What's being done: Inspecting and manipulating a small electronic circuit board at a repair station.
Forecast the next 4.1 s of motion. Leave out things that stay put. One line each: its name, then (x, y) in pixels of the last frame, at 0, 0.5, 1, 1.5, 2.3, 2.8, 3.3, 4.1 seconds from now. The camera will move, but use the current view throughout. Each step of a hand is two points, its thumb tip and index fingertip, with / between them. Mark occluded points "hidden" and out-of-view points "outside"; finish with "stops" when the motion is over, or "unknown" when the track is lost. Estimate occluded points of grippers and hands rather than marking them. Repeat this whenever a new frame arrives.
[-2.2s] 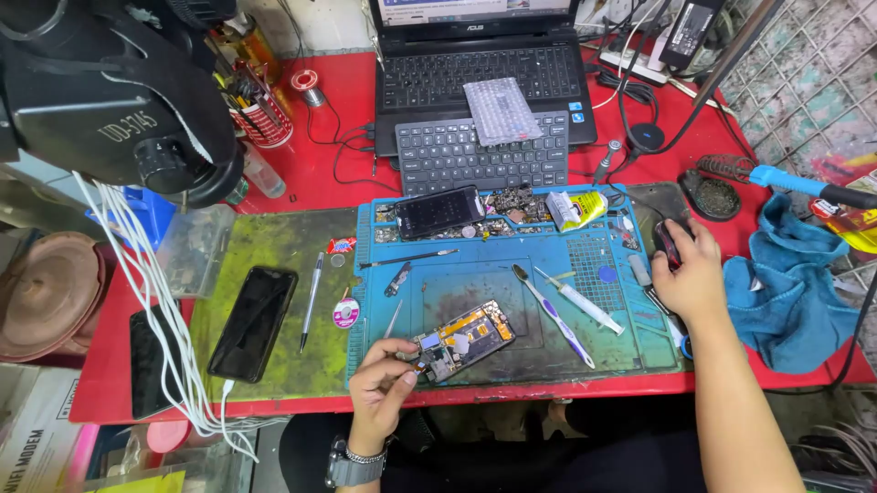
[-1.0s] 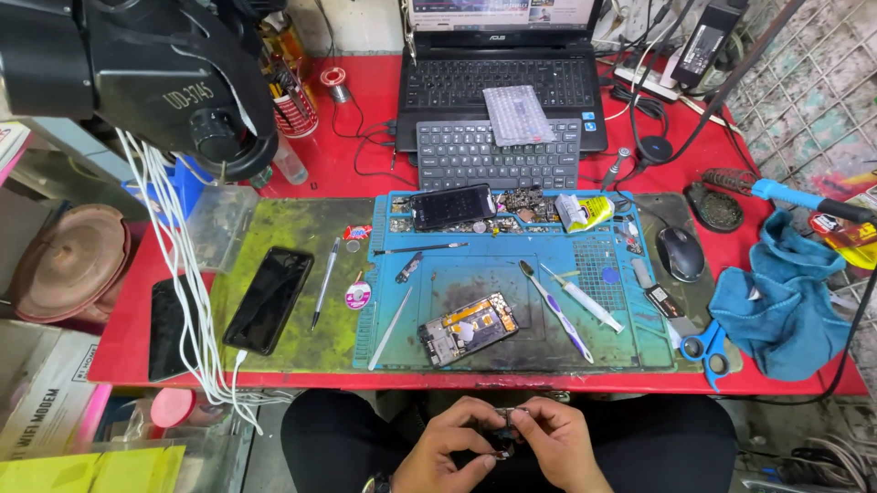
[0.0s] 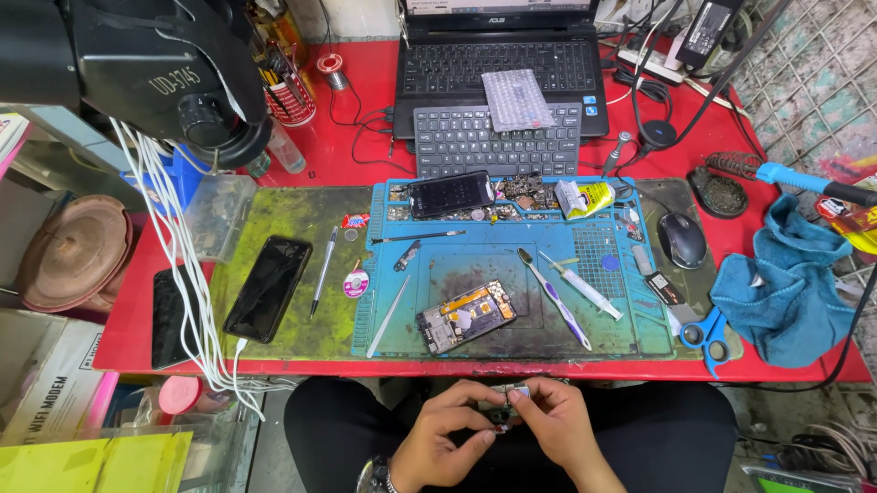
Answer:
small green circuit board: (504, 408) (498, 383) (497, 389) (497, 405) (481, 401) (477, 413) (485, 406) (470, 383)
small metal shield cover: hidden hidden hidden hidden (525, 391) (496, 403) (528, 403) (517, 393)
left hand: (494, 430)/(494, 435) (488, 397)/(490, 398) (495, 412)/(497, 411) (492, 423)/(496, 423) (473, 416)/(476, 420) (473, 426)/(475, 431) (472, 415)/(477, 412) (471, 381)/(474, 367)
right hand: (510, 393)/(512, 410) (509, 401)/(502, 381) (500, 407)/(497, 406) (499, 425)/(493, 412) (535, 403)/(536, 396) (515, 414)/(499, 408) (545, 409)/(548, 403) (531, 404)/(530, 392)

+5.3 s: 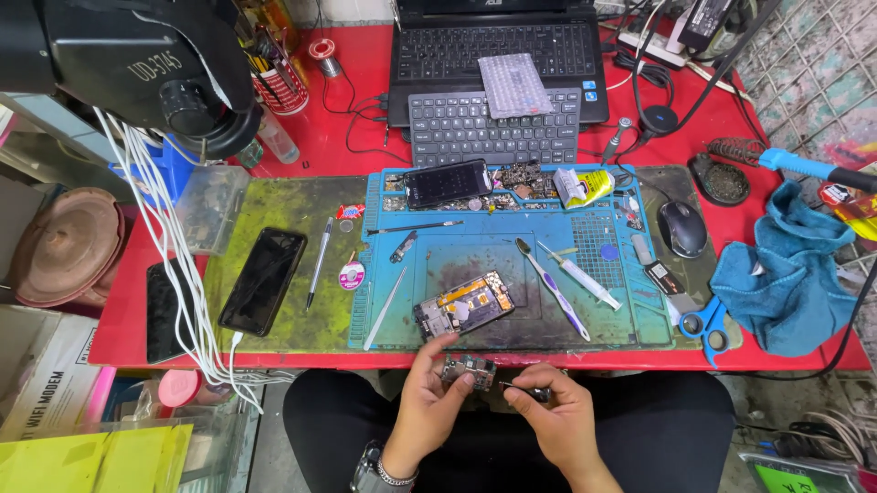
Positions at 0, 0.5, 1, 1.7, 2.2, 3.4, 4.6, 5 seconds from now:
small green circuit board: (469, 371) (483, 373) (486, 377) (486, 378) (486, 380) (480, 374) (482, 378) (485, 387)
small metal shield cover: (529, 392) (493, 388) (494, 388) (493, 389) (493, 391) (497, 382) (518, 379) (517, 394)
left hand: (469, 375)/(458, 336) (487, 394)/(492, 378) (491, 392)/(491, 399) (493, 394)/(492, 398) (494, 395)/(495, 400) (476, 389)/(479, 352) (477, 388)/(481, 353) (482, 397)/(491, 363)
right hand: (508, 392)/(516, 388) (503, 394)/(497, 381) (502, 393)/(505, 388) (500, 394)/(499, 391) (502, 395)/(495, 387) (510, 389)/(512, 382) (526, 385)/(530, 382) (519, 393)/(509, 378)

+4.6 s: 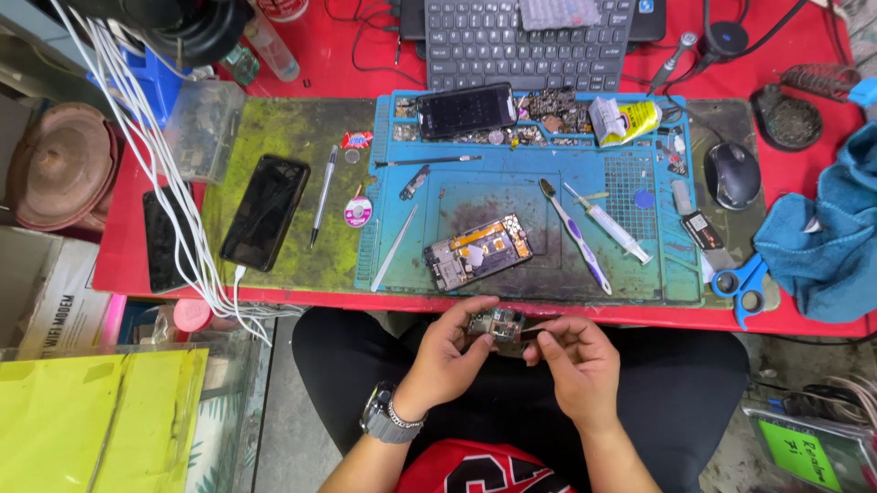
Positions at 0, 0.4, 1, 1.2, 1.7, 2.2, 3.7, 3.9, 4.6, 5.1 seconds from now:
small metal shield cover: (534, 329) (532, 344) (514, 339) (511, 339) (508, 341) (512, 335) hidden hidden hidden hidden
left hand: (491, 336)/(497, 300) (495, 345)/(507, 311) (495, 340)/(501, 309) (495, 338)/(500, 313) (498, 336)/(501, 314) (500, 339)/(505, 316) (499, 342)/(502, 320) (500, 343)/(503, 318) (497, 341)/(496, 316) (501, 345)/(501, 322)
right hand: (542, 335)/(547, 333) (534, 343)/(525, 327) (520, 348)/(524, 332) (518, 348)/(519, 344) (521, 351)/(515, 344) (527, 339)/(527, 334) (525, 340)/(530, 334) (525, 341)/(531, 336) (524, 347)/(524, 338) (525, 346)/(525, 342)

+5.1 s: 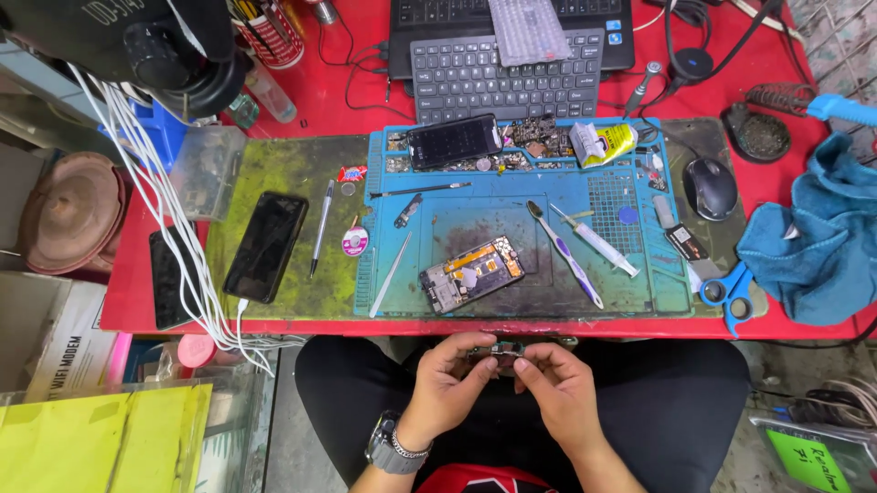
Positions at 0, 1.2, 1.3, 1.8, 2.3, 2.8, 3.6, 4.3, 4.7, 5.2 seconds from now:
small green circuit board: (496, 353) (489, 352) (489, 353) (485, 356) (485, 361) (483, 356) (488, 360) (492, 354) (511, 375) (516, 382)
left hand: (495, 363)/(493, 340) (495, 361)/(490, 339) (495, 360)/(490, 340) (501, 366)/(486, 325) (504, 367)/(500, 365) (495, 361)/(490, 350) (499, 370)/(496, 355) (495, 368)/(495, 338) (495, 374)/(502, 373) (496, 378)/(505, 385)
right hand: (520, 363)/(519, 359) (508, 371)/(511, 370) (511, 368)/(509, 370) (510, 369)/(512, 377) (510, 373)/(517, 386) (504, 371)/(507, 375) (510, 372)/(517, 386) (510, 367)/(510, 366) (523, 375)/(520, 362) (520, 386)/(526, 368)

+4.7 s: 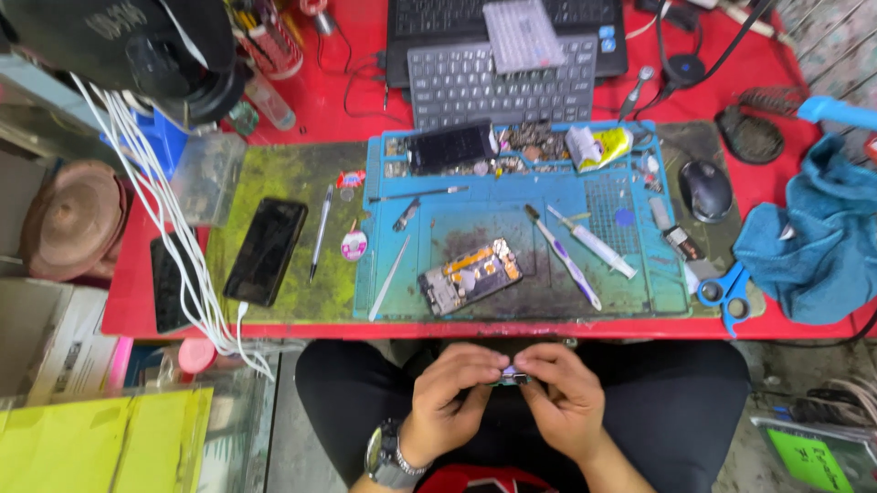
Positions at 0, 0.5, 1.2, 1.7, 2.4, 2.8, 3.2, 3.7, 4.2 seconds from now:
small green circuit board: (510, 377) (514, 384) (506, 375) (508, 361) (497, 349) (492, 351) (502, 345) (508, 357) (510, 354)
left hand: (494, 376)/(500, 375) (494, 380)/(503, 386) (502, 378)/(499, 369) (503, 371)/(501, 358) (491, 362)/(490, 346) (490, 358)/(493, 349) (495, 359)/(499, 351) (497, 367)/(499, 370) (499, 364)/(504, 365)
right hand: (521, 376)/(518, 364) (519, 388)/(524, 370) (514, 384)/(513, 380) (513, 369)/(514, 383) (508, 367)/(499, 365) (504, 369)/(498, 367) (505, 367)/(503, 357) (507, 371)/(506, 373) (511, 368)/(508, 370)

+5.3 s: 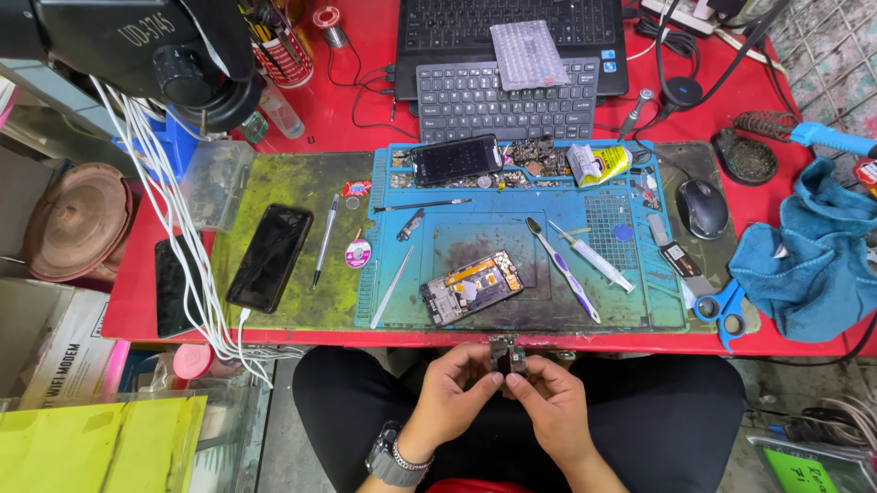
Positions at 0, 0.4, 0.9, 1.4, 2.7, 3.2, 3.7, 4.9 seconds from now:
small green circuit board: (506, 356) (509, 354) (501, 356) (494, 364) (495, 370) (493, 378) (503, 372) (504, 375)
left hand: (498, 375)/(500, 353) (498, 371)/(500, 359) (500, 368)/(492, 369) (485, 359)/(486, 361) (486, 372)/(475, 382) (497, 381)/(485, 384) (492, 378)/(475, 386) (482, 380)/(481, 387)
right hand: (510, 378)/(507, 375) (510, 372)/(508, 373) (503, 379)/(502, 376) (496, 388)/(495, 387) (504, 382)/(503, 384) (500, 387)/(501, 395) (515, 377)/(513, 389) (505, 381)/(508, 390)

